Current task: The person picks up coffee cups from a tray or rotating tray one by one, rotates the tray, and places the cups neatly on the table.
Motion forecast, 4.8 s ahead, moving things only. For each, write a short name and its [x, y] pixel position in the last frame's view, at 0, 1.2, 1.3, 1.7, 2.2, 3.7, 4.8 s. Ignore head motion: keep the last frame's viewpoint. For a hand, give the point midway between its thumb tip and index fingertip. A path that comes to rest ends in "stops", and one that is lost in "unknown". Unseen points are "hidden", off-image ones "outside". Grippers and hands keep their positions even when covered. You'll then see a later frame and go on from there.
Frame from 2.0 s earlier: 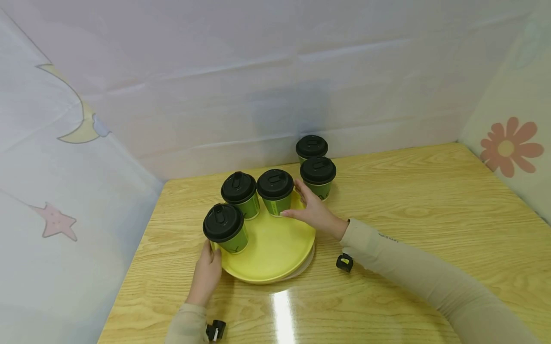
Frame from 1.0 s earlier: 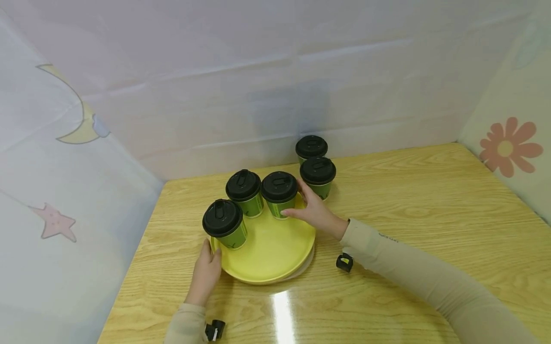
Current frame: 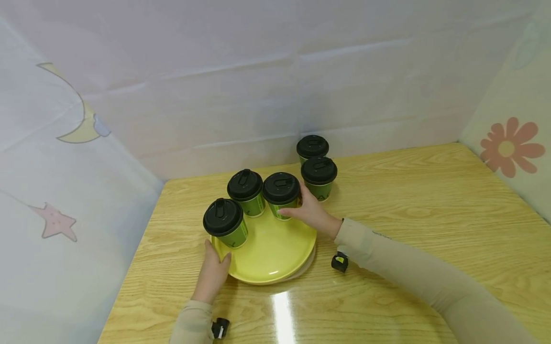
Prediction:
green coffee cup with black lid: [282, 196] [281, 197] [280, 197] [283, 198] [292, 194] [323, 182] [347, 171]
right hand: [289, 194] [286, 195] [286, 195] [289, 196] [296, 194] [326, 181] [350, 167]

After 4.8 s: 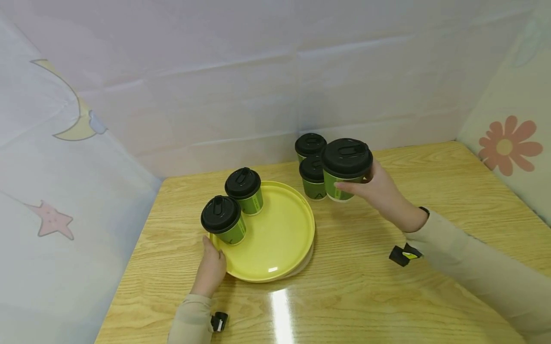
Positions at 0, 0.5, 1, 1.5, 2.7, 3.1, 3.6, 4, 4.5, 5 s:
green coffee cup with black lid: [345, 169] [356, 165] [362, 163] [362, 161] [357, 161] [357, 160] [355, 157] [354, 157] [350, 155] [346, 155]
right hand: [348, 166] [360, 162] [366, 159] [365, 158] [359, 158] [359, 157] [358, 154] [357, 154] [354, 151] [349, 151]

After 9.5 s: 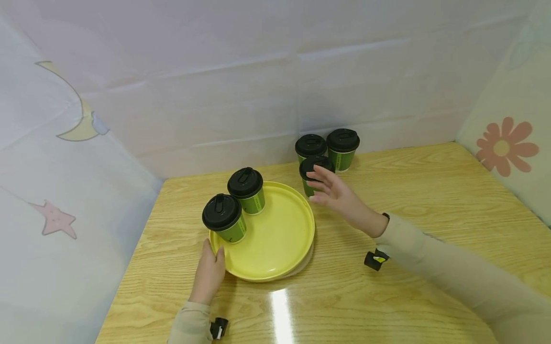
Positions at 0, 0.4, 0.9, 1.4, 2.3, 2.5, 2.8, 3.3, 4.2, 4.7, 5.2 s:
green coffee cup with black lid: [247, 190] [248, 190] [248, 190] [250, 190] [253, 188] [253, 189] [256, 189] [257, 188] [263, 188] [266, 188] [268, 189]
green coffee cup with black lid: [225, 218] [225, 217] [225, 217] [226, 216] [226, 212] [226, 213] [227, 210] [227, 210] [231, 204] stops
right hand: [319, 180] [309, 185] [305, 187] [304, 188] [301, 190] [300, 190] stops

